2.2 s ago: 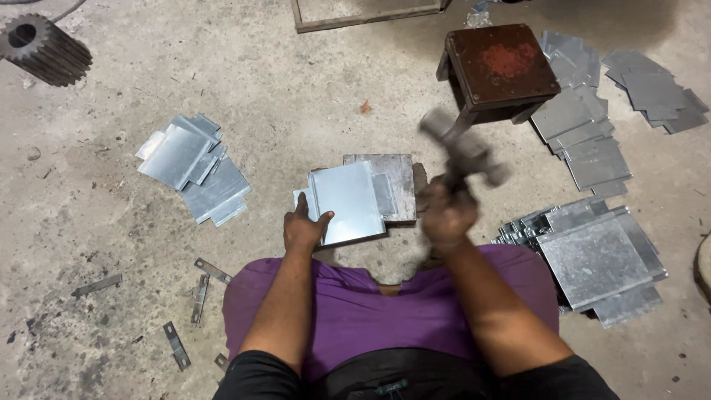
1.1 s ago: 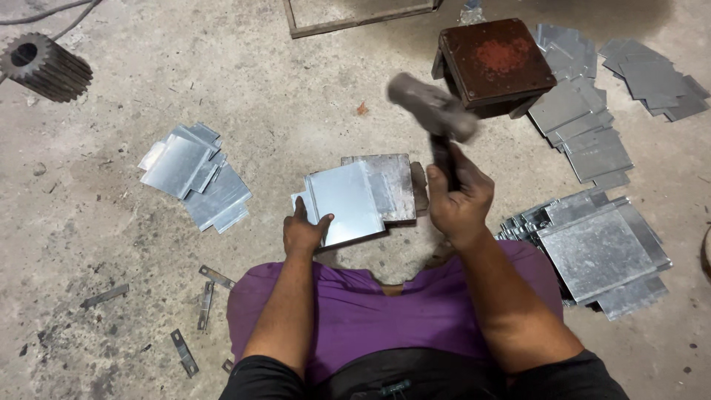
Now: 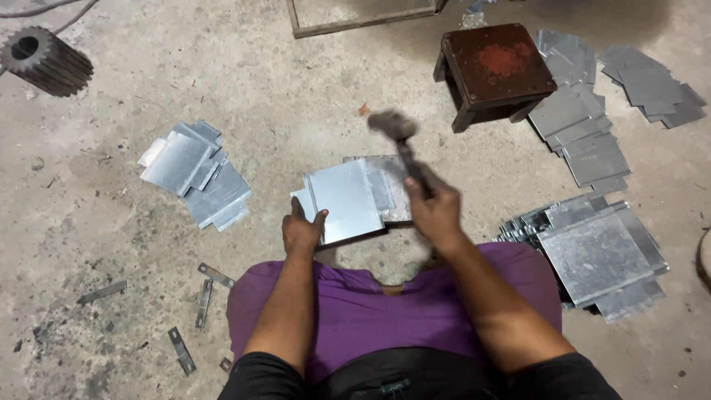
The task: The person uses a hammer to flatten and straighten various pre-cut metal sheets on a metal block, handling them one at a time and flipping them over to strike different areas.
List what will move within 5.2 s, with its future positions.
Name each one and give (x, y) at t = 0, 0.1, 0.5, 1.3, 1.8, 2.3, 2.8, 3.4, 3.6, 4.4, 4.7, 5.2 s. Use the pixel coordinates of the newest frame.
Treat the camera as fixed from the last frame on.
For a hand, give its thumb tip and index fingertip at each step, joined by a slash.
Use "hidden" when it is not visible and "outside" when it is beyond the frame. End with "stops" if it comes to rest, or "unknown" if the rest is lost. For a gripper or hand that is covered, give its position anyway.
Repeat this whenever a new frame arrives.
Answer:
ball-peen hammer: (407, 156) (439, 137) (392, 190) (424, 142) (396, 175) (390, 197) (414, 193) (415, 193) (389, 184) (427, 147) (386, 207) (414, 194)
notched galvanized metal sheet: (342, 202) (343, 201) (340, 201) (340, 198) (341, 197) (337, 196) (335, 195) stops
right hand: (410, 181)/(411, 166) (430, 173)/(432, 155) (401, 209)/(405, 195) (423, 176)/(427, 156) (404, 198)/(405, 180) (397, 215)/(398, 197) (406, 207)/(407, 195) (405, 208)/(407, 198) (400, 205)/(403, 188) (419, 185)/(420, 169) (397, 220)/(402, 202) (407, 211)/(411, 195)

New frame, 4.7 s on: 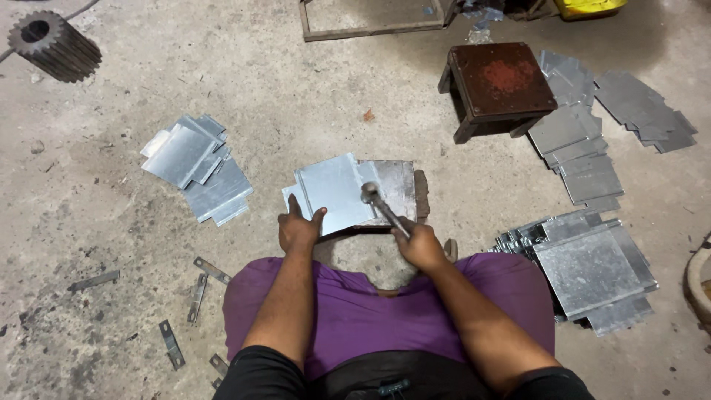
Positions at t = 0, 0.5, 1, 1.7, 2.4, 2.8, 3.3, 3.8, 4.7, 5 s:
ball-peen hammer: (387, 211) (415, 200) (438, 180) (401, 208) (407, 210) (442, 164) (400, 175) (424, 211) (437, 210) (437, 208)
notched galvanized metal sheet: (332, 194) (332, 194) (329, 193) (326, 193) (326, 193) (341, 208) (339, 209) (348, 200) (364, 217) (356, 210)
left hand: (327, 212)/(290, 196) (329, 216)/(287, 195) (327, 214)/(285, 196) (327, 214)/(285, 196) (325, 209)/(276, 199) (331, 223)/(291, 201) (324, 228)/(284, 206) (294, 202)/(294, 204) (371, 215)/(360, 198) (299, 207)/(278, 205)
right hand: (396, 225)/(402, 207) (408, 216)/(412, 201) (423, 203)/(423, 188) (401, 229)/(398, 219) (412, 230)/(420, 221) (437, 193)/(442, 183) (401, 196)/(407, 189) (421, 220)/(422, 226) (423, 213)/(428, 217) (423, 214)/(428, 216)

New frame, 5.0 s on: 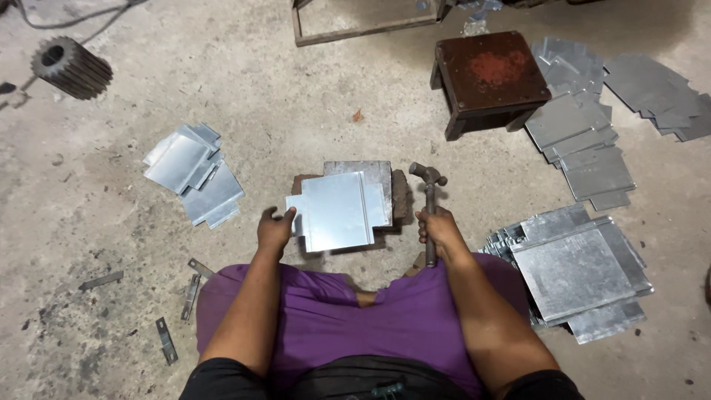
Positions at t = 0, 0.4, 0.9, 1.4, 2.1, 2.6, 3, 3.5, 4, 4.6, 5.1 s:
ball-peen hammer: (430, 207) (438, 207) (438, 201) (414, 191) (424, 188) (436, 181) (466, 158) (402, 185) (478, 185) (474, 170) (405, 143)
notched galvanized metal sheet: (336, 211) (328, 216) (328, 216) (328, 216) (317, 212) (231, 183) (317, 214) (315, 218) stops
square metal block with rusty base: (358, 196) (354, 203) (360, 200) (344, 197) stops
left hand: (295, 209)/(278, 209) (283, 195)/(289, 207) (305, 192)/(316, 198) (285, 198)/(297, 200) (263, 212)/(265, 220) (221, 223)/(236, 225) (296, 214)/(281, 218) (307, 218)/(286, 218) (310, 217)/(287, 216) (308, 217)/(280, 207) (307, 216)/(281, 206)
right hand: (417, 214)/(421, 215) (429, 211)/(425, 209) (431, 202)/(429, 204) (404, 199)/(404, 196) (415, 191)/(416, 186) (421, 193)/(426, 184) (444, 188)/(464, 171) (387, 206)/(390, 190) (410, 176)/(419, 176) (409, 178)/(416, 174) (397, 185)/(400, 174)

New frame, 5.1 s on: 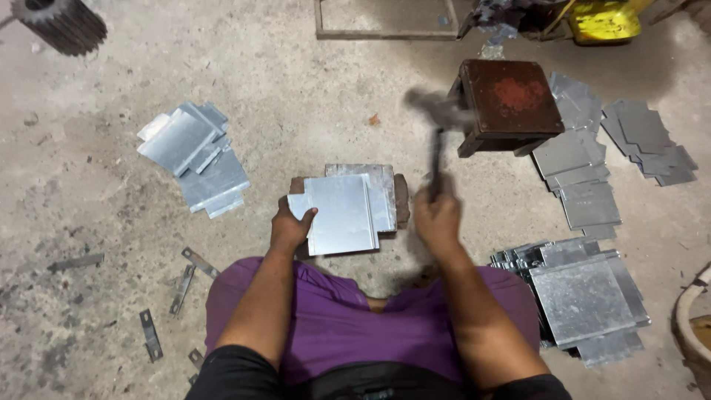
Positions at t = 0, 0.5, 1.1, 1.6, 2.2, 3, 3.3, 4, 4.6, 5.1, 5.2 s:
ball-peen hammer: (438, 147) (398, 181) (390, 189) (440, 182) (467, 193) (383, 202) (461, 137) (491, 151) (451, 144) (393, 179) (415, 154)
right hand: (424, 188)/(427, 178) (404, 212)/(408, 196) (399, 219)/(404, 202) (418, 188)/(423, 180) (430, 192)/(432, 194) (396, 237)/(401, 215) (444, 186)/(438, 180) (466, 188)/(451, 192) (446, 185)/(430, 190) (406, 207)/(405, 207) (422, 191)/(416, 199)

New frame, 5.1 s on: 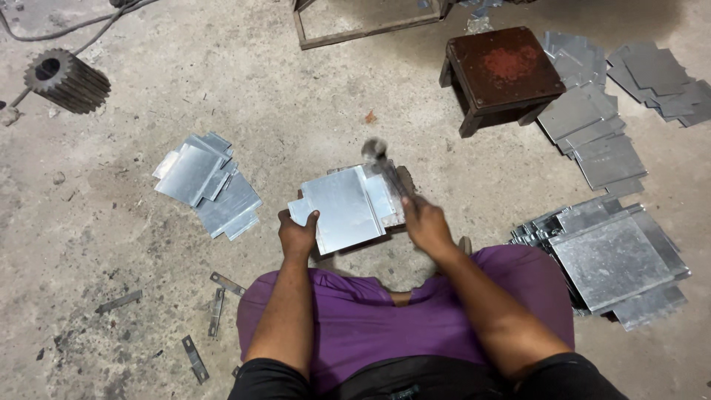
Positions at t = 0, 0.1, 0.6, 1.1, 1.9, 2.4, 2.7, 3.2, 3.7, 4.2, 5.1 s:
ball-peen hammer: (392, 178) (407, 150) (381, 201) (421, 202) (388, 199) (419, 197) (417, 149) (385, 199) (395, 205) (496, 192) (383, 211)
notched galvanized metal sheet: (341, 210) (342, 211) (339, 210) (341, 207) (336, 207) (334, 205) (334, 208) (331, 204) stops
left hand: (316, 213)/(291, 212) (316, 212)/(291, 211) (313, 213)/(289, 212) (315, 210)/(291, 210) (308, 210)/(285, 212) (307, 210)/(284, 212) (305, 209)/(283, 212) (303, 208)/(281, 212) (301, 208)/(279, 211) stops
right hand: (409, 203)/(410, 204) (419, 186)/(415, 194) (401, 221)/(407, 226) (415, 217)/(412, 209) (404, 220)/(408, 226) (411, 216)/(415, 228) (428, 186)/(423, 200) (399, 219)/(405, 229) (404, 224)/(407, 228) (462, 211)/(438, 211) (398, 231)/(407, 235)

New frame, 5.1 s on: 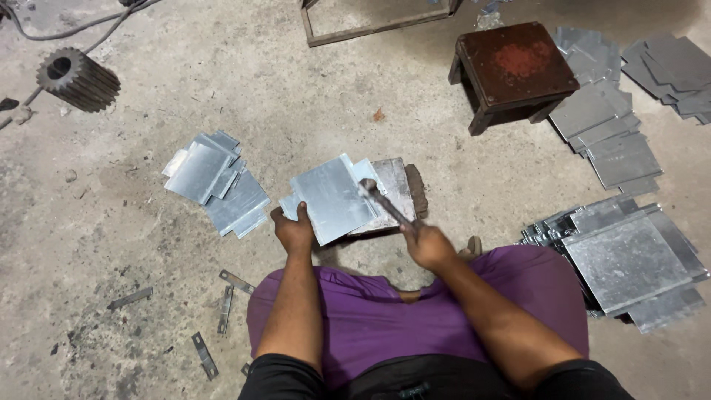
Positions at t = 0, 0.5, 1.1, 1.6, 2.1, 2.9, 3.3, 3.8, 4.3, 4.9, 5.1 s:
ball-peen hammer: (388, 207) (440, 200) (504, 208) (482, 146) (407, 166) (521, 151) (402, 202) (395, 211) (504, 206) (501, 196) (397, 215)
right hand: (403, 226)/(411, 230) (425, 213)/(421, 208) (447, 207)/(443, 197) (461, 187)/(445, 196) (420, 200)/(421, 210) (477, 188)/(463, 191) (414, 223)/(419, 223) (414, 226)/(416, 222) (463, 223)/(453, 213) (463, 218)/(454, 215) (415, 230)/(418, 234)

